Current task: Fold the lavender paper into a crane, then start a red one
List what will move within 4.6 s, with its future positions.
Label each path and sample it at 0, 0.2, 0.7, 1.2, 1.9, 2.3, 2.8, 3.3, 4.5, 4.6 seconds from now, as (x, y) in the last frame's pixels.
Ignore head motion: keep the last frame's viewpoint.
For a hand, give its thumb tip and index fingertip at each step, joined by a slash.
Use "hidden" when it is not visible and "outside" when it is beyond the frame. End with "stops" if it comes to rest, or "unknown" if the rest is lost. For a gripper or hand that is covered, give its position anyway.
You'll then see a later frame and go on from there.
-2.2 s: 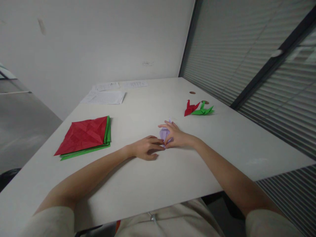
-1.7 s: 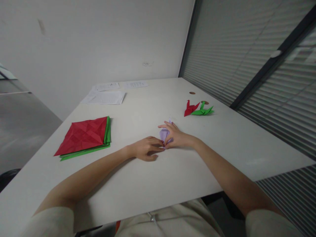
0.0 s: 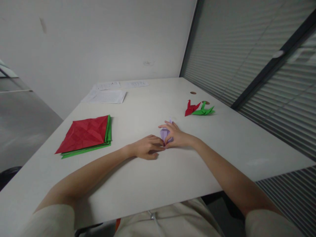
lavender origami paper: (166, 135) (166, 135) (166, 134) (166, 134) (166, 135) (166, 134) (166, 134) (166, 135) (161, 141) (160, 143)
left hand: (157, 156)/(166, 151) (157, 155)/(166, 151) (157, 154)/(166, 152) (155, 152)/(166, 152) (156, 154)/(166, 152) (156, 155)/(166, 153) (156, 156)/(166, 153) (156, 156)/(166, 153) (159, 141)/(160, 137) (157, 140)/(158, 135)
right hand: (165, 149)/(166, 146) (165, 149)/(166, 146) (165, 149)/(167, 145) (165, 149)/(167, 145) (164, 148)/(166, 143) (167, 139)/(167, 137) (167, 138)/(166, 135) (167, 136)/(165, 130) (161, 140)/(155, 132) (160, 141)/(154, 133)

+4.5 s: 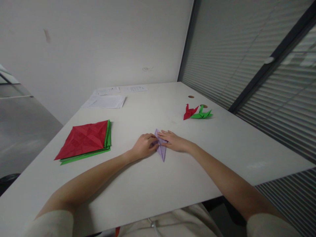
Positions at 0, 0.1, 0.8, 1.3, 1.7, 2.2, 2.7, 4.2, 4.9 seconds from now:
left hand: (158, 145)/(159, 141) (156, 144)/(157, 139) (156, 146)/(157, 137) (156, 146)/(157, 138) (156, 146)/(157, 137) (156, 146)/(156, 139) (156, 146)/(156, 138) (165, 149)/(162, 129) (167, 150)/(161, 130)

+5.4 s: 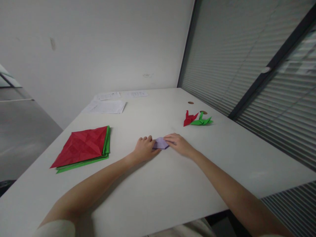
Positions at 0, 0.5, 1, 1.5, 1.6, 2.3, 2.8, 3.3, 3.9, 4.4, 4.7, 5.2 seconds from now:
left hand: (160, 149)/(156, 143) (162, 157)/(165, 149) (161, 158)/(166, 148) (161, 158)/(165, 148) (161, 158)/(165, 148) (162, 153)/(165, 141) (161, 142)/(162, 143) (159, 141)/(159, 133) (162, 151)/(159, 147) (159, 153)/(164, 150) (159, 155)/(164, 149) (160, 158)/(164, 152)
right hand: (167, 142)/(162, 141) (168, 146)/(163, 146) (169, 146)/(163, 148) (171, 146)/(168, 150) (171, 146)/(168, 149) (164, 146)/(163, 147) (166, 145)/(164, 140) (167, 140)/(166, 138) (165, 149)/(161, 148) (164, 148)/(161, 147) (164, 150)/(161, 148) (164, 145)/(166, 146)

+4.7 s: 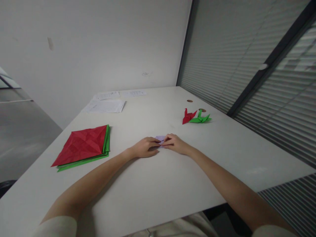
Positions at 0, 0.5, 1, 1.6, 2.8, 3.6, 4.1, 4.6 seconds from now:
right hand: (163, 147)/(160, 145) (163, 143)/(164, 143) (163, 146)/(164, 144) (163, 144)/(165, 144) (163, 144)/(165, 144) (163, 144)/(165, 144) (163, 144)/(166, 144) (163, 143)/(169, 143)

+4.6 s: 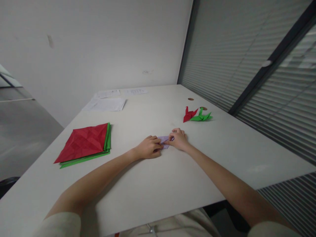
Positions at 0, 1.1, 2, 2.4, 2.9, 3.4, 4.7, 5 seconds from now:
left hand: (159, 151)/(163, 150) (162, 148)/(163, 143) (161, 145)/(160, 144) (160, 144)/(161, 144) (163, 153)/(163, 149) (163, 152)/(163, 149) (162, 152)/(162, 151) (162, 153)/(165, 147)
right hand: (164, 141)/(169, 141) (164, 140)/(162, 139) (163, 144)/(161, 144) (163, 143)/(161, 143) (165, 141)/(165, 142) (164, 141)/(167, 140) stops

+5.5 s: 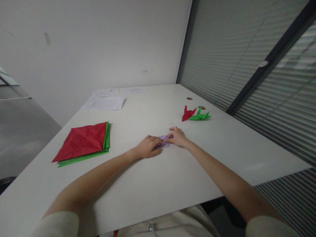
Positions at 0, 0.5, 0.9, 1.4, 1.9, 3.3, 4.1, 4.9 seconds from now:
lavender origami paper: (164, 140) (165, 140) (165, 140) (165, 140) (165, 140) (166, 139) (166, 140) (163, 133)
left hand: (161, 150)/(164, 146) (161, 152)/(165, 146) (162, 152)/(164, 147) (162, 152)/(164, 147) (162, 152)/(164, 148) (161, 153)/(165, 146) (162, 149)/(165, 144) (158, 132)/(157, 135)
right hand: (164, 141)/(167, 140) (163, 141)/(166, 140) (166, 140)/(167, 139) (166, 140)/(168, 139) (166, 140)/(168, 139) (168, 139)/(172, 132) (166, 145)/(163, 140) (180, 122)/(170, 123)

